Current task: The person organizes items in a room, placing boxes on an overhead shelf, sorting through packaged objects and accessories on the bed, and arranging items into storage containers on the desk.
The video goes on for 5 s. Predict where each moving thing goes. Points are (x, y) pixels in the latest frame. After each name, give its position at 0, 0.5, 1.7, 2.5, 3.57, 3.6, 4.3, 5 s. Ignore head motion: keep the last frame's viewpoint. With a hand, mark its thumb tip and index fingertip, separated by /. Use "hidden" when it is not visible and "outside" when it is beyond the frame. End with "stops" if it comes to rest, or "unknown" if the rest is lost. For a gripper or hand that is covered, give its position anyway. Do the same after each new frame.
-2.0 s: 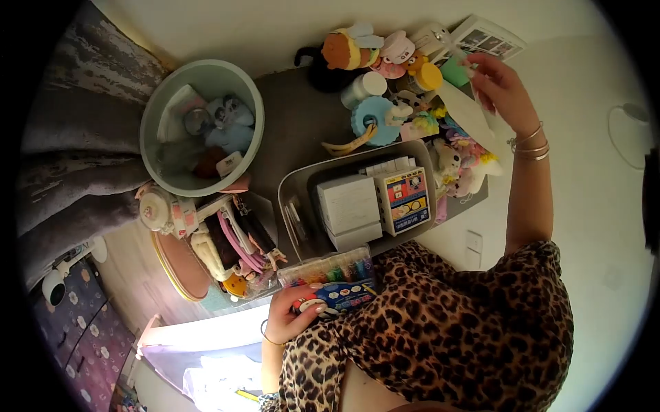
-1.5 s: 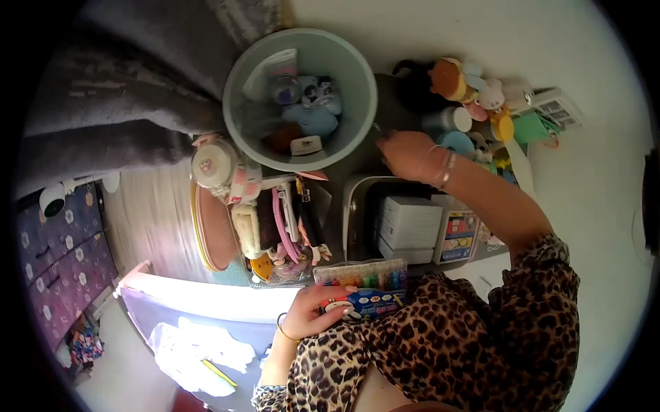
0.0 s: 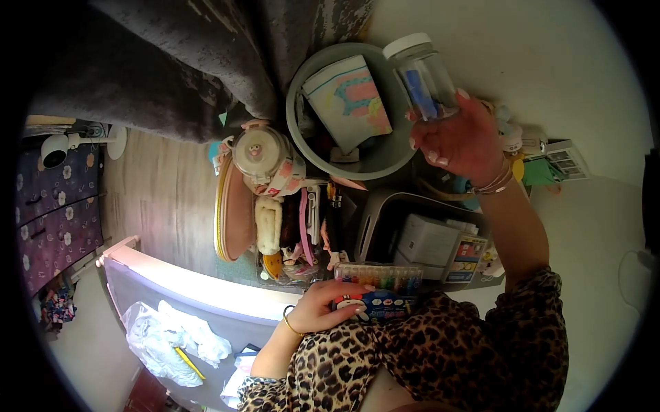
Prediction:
green plastic bucket: (353, 111) (353, 111) (353, 111) (353, 111) (344, 125) (347, 123) (524, 223) (566, 264)
pack of colored markers: (377, 291) (377, 292) (371, 288) (359, 270) (284, 299) (280, 296) (312, 337) (411, 264)
clear jar with white lid: (422, 78) (460, 104) (410, 163) stops
folded paper with colorful drawing: (348, 102) (348, 102) (348, 102) (520, 156) (439, 203) (439, 196) (545, 301) (557, 321)
left hand: (359, 308)/(366, 291) (360, 308)/(366, 291) (350, 302)/(359, 285) (337, 286)/(287, 230) (266, 322)/(243, 295) (263, 320)/(241, 296) (313, 341)/(271, 339) (411, 279)/(405, 275)
right hand: (460, 88)/(415, 118) (456, 129)/(426, 86) (432, 98)/(435, 87) (562, 131)/(547, 111) (435, 157)/(400, 153) (438, 153)/(404, 151) (570, 236)/(547, 272) (573, 276)/(561, 285)

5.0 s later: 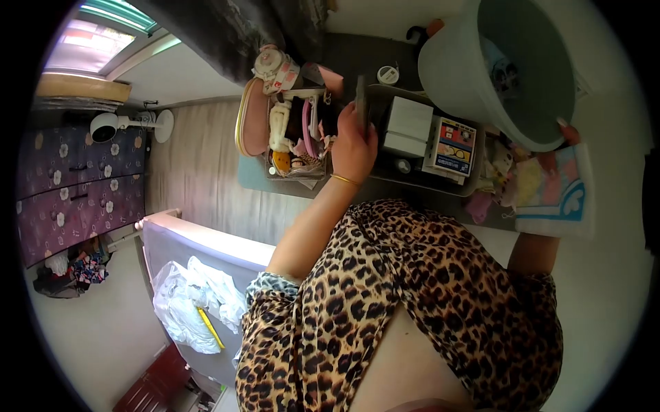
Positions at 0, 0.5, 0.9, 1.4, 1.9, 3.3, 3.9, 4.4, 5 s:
green plastic bucket: (502, 72) (424, 99) (335, 165) (436, 132) (533, 126) (554, 131) (535, 146) (493, 134) (520, 128)
pack of colored markers: (361, 105) hidden hidden hidden (371, 137) stops
folded paper with colorful drawing: (554, 192) (513, 235) (437, 280) (511, 257) (546, 256) (555, 262) (543, 279) (517, 274) (529, 263)
clear plastic packet: hidden (364, 123) (328, 158) (282, 205) (294, 180) (334, 136) (373, 108) hidden hidden
blue plush toy: (499, 70) (499, 70) (499, 70) (499, 70) (499, 70) (499, 70) (499, 70) (504, 101) (357, 57)
left hand: (370, 130)/(353, 109) (293, 148)/(271, 134) (317, 176)/(321, 157) (248, 224)/(259, 194) (260, 194)/(275, 172) (326, 153)/(327, 118) (374, 127)/(377, 109) (490, 142)/(524, 116) (368, 120)/outside
right hand: (557, 130)/(541, 138) (509, 137)/(499, 136) (420, 201)/(413, 188) (513, 159)/(502, 161) (585, 179)/(573, 181) (599, 193)/(587, 202) (580, 204)/(572, 201) (536, 197)/(533, 188) (555, 187)/(551, 176)

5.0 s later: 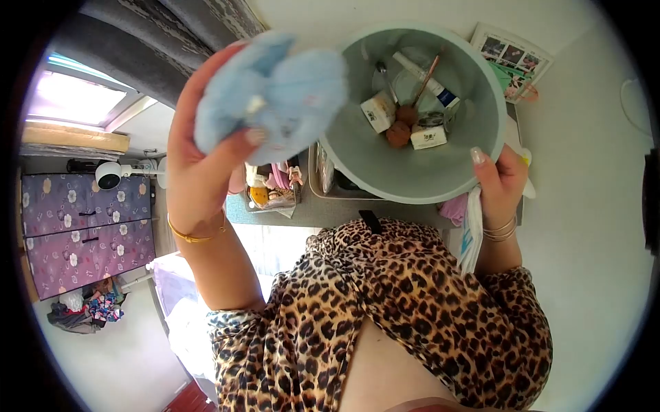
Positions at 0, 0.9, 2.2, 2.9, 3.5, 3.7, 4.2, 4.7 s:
green plastic bucket: (412, 113) (455, 104) (375, 119) (406, 105) (440, 101) (455, 102) (444, 105) (386, 119)
folded paper with colorful drawing: (471, 231) (495, 227) (438, 234) (453, 216) (479, 217) (489, 221) (485, 225) (441, 238)
blue plush toy: (270, 100) (263, 192) hidden hidden (269, 199) stops
makeup brush in clear sleeve: (423, 82) (423, 82) (406, 67) (387, 78) (273, 107) (277, 138) (319, 143) hidden
left hand: (258, 133)/(244, 52) (269, 203)/(255, 185) (389, 94)/(383, 88) (373, 67)/(389, 71) (265, 93)/(277, 101) (278, 136)/(279, 135) (322, 166)/(320, 147) (394, 115)/(402, 99)
right hand: (473, 154)/(470, 147) (517, 152)/(509, 151) (438, 156)/(437, 149) (454, 136)/(449, 131) (497, 142)/(489, 138) (508, 146)/(501, 141) (500, 153)/(497, 147) (446, 163)/(447, 160)

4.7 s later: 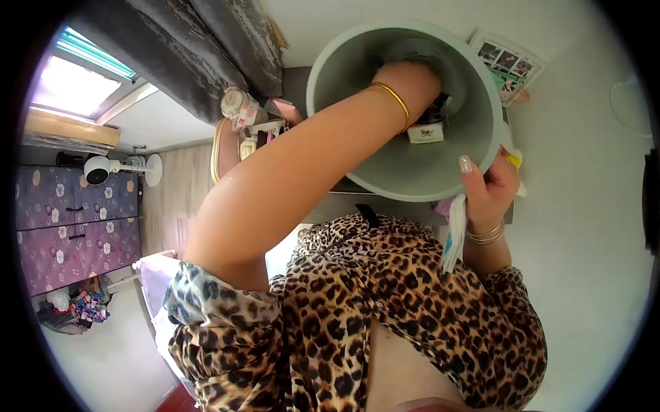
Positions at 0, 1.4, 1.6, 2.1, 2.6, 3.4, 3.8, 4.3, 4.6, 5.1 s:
green plastic bucket: (405, 110) (455, 117) (461, 113) (466, 120) (449, 120) (452, 121) (442, 119) (425, 121) (400, 116) (387, 118)
folded paper with colorful drawing: (455, 234) (487, 227) (493, 230) (495, 233) (487, 237) (492, 233) (485, 234) (481, 235) (461, 228) (444, 223)
white and blue tube: hidden (214, 165) (231, 170) (221, 202) (243, 195) hidden hidden hidden hidden hidden
small tissue pack: (425, 132) (248, 152) (260, 160) (265, 155) stops
pair of brown walnuts: (433, 128) (433, 128) (433, 128) (433, 128) (433, 128) (433, 128) (433, 128) (433, 128) (417, 113) (386, 88)
left hand: (407, 109)/(415, 93) (242, 166)/(239, 166) (254, 172)/(250, 173) (239, 205)/(235, 206) (257, 204)/(242, 201) (269, 197)/(264, 189) (292, 179)/(283, 170) (279, 161)/(274, 149) (400, 130)/(418, 111) (411, 82)/(413, 80)
right hand: (464, 159)/(464, 156) (508, 155)/(510, 179) (513, 158)/(510, 175) (517, 162)/(511, 168) (508, 158)/(503, 172) (512, 160)/(507, 171) (502, 164)/(499, 163) (487, 166)/(489, 165) (457, 159)/(462, 158) (436, 155)/(447, 158)

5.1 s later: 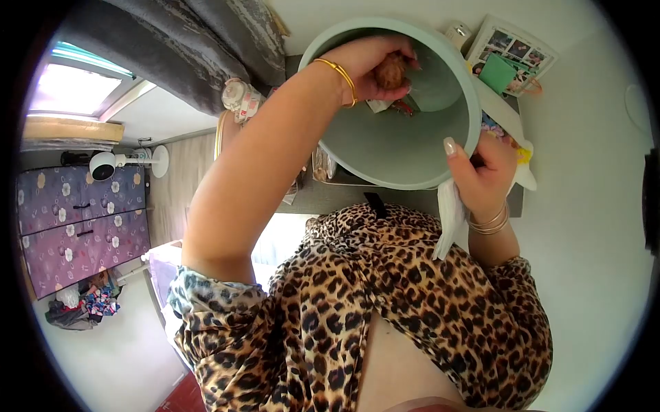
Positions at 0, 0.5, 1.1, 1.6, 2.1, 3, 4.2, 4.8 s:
green plastic bucket: (392, 106) (371, 112) (419, 112) (472, 96) (473, 103) (434, 101) (460, 98) (425, 104)
folded paper with colorful drawing: (451, 218) (424, 230) (462, 229) (501, 218) (501, 222) (487, 216) (491, 212) (466, 221)
small tissue pack: (378, 105) (378, 105) (378, 105) (378, 105) (378, 105) (378, 105) (378, 105) (275, 136)
thin black brush: (398, 69) (398, 69) (398, 69) (398, 69) (398, 69) (398, 69) (306, 131) hidden
left hand: (418, 68)/(420, 67) (397, 104)/(399, 96) (299, 168)/(302, 152) (258, 198)/(249, 199) (250, 198)/(244, 190) (295, 148)/(297, 120) (302, 137)/(303, 126) (401, 119)/(406, 95)
right hand: (444, 146)/(455, 149) (420, 155)/(435, 159) (474, 152)/(473, 154) (526, 141)/(519, 152) (526, 151)/(519, 154) (494, 141)/(495, 144) (510, 139)/(507, 135) (476, 147)/(483, 151)

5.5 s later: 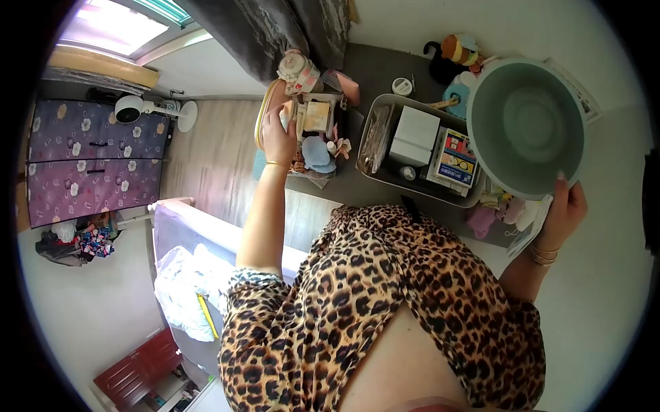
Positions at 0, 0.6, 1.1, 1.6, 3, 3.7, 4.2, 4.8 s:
green plastic bucket: (527, 128) (489, 110) (381, 23) (375, 24) (435, 86) (435, 86) hidden hidden
folded paper with colorful drawing: (529, 227) (525, 218) (535, 203) (554, 190) (369, 259) (371, 280) (333, 300) (315, 316)
small tissue pack: (288, 113) (323, 103) (323, 103) (323, 103) (323, 103) hidden hidden hidden
brown paper bag: hidden hidden hidden hidden (349, 337) (349, 337) (330, 332) (315, 342)
left hand: (295, 121)/(286, 105) (361, 97)/(348, 70) (366, 59)/(380, 59) (365, 36)/(370, 44) (367, 264)/(354, 256) (373, 289)/(363, 282) (338, 320)/(337, 330) (326, 330)/(328, 329)
right hand: (559, 174)/(556, 172) (547, 155)/(545, 155) (577, 145)/(557, 152) (590, 162)/(575, 164) (483, 181)/(473, 179) (365, 279)/(357, 269) (331, 297)/(331, 296) (312, 314)/(312, 315)

